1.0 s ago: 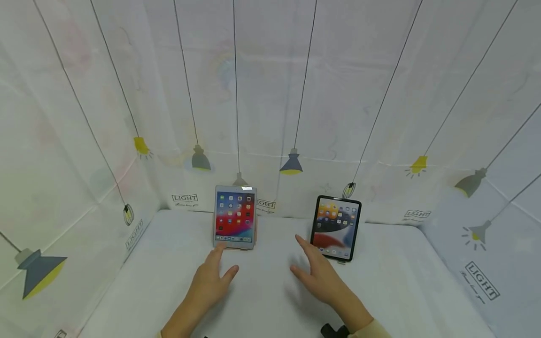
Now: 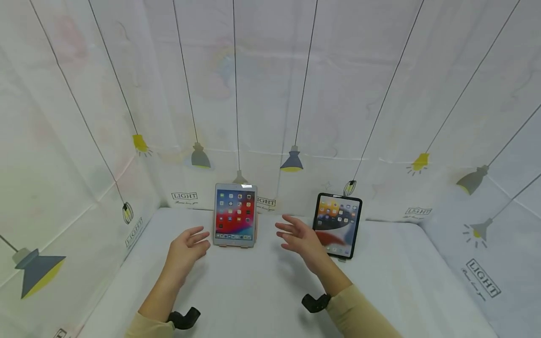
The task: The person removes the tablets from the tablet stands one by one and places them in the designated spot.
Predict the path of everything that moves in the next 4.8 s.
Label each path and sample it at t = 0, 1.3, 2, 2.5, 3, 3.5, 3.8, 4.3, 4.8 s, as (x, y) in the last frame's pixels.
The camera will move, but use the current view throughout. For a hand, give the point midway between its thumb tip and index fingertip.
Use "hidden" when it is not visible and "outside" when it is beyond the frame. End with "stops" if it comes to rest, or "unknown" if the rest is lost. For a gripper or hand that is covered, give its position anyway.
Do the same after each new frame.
left hand: (215, 233) (212, 206) (217, 193) (221, 190) stops
right hand: (288, 223) (276, 198) (272, 192) (269, 191) (265, 192) stops

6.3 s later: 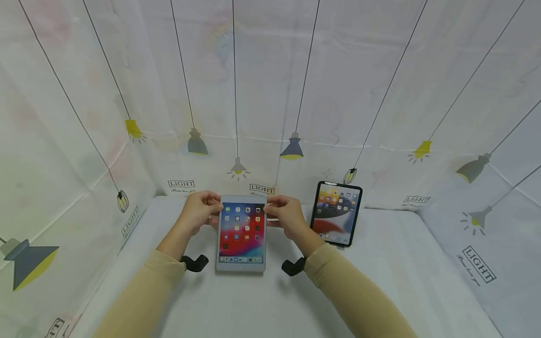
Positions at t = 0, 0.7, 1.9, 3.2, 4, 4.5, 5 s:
white tablet: (243, 233) (247, 247) (256, 270) (260, 287) (259, 294) stops
left hand: (231, 202) (235, 215) (243, 235) (249, 250) (247, 255) (242, 252) (242, 252)
right hand: (271, 202) (275, 215) (283, 235) (290, 254) (292, 259) stops

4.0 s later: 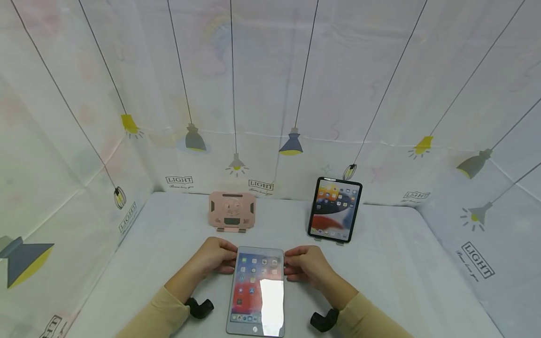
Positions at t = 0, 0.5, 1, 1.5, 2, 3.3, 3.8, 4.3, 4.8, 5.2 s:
left hand: (246, 252) (241, 248) (241, 249) (239, 245) (245, 239) (279, 219) (286, 213) (295, 204) (303, 196) (306, 191)
right hand: (291, 256) (293, 257) (294, 257) (296, 256) (306, 251) (352, 230) (364, 220) (373, 210) (374, 203) (373, 200)

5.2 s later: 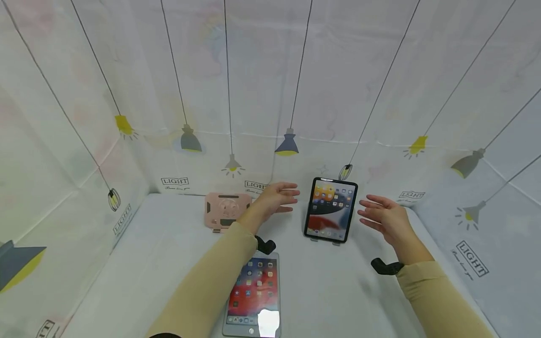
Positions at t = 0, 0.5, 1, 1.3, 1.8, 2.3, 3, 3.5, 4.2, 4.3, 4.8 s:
black tablet: (330, 209) (330, 209) (330, 209) (330, 209) (331, 210) (333, 212) (333, 212) (332, 212) (332, 222) (333, 225) (333, 235)
left hand: (302, 191) (309, 187) (313, 185) (315, 184) (317, 184) (321, 187) (323, 188) (322, 186) (321, 192) (321, 193) (320, 202)
right hand: (369, 200) (367, 198) (365, 194) (366, 192) (364, 192) (362, 195) (363, 196) (362, 195) (362, 200) (361, 202) (360, 209)

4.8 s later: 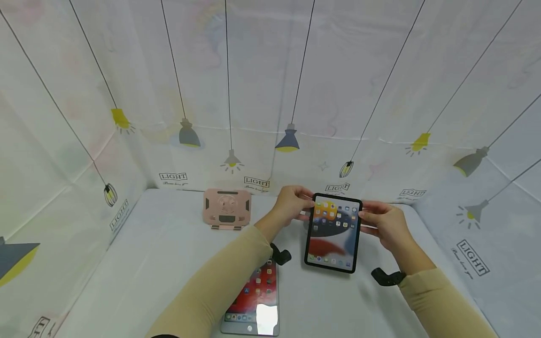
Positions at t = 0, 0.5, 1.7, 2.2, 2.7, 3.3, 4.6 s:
black tablet: (333, 233) (331, 244) (330, 269) (332, 275) (333, 281) (334, 287) (330, 296)
left hand: (321, 199) (317, 209) (313, 233) (314, 239) (313, 243) (313, 250) (308, 257)
right hand: (361, 207) (357, 216) (354, 238) (354, 244) (355, 248) (355, 255) (356, 265)

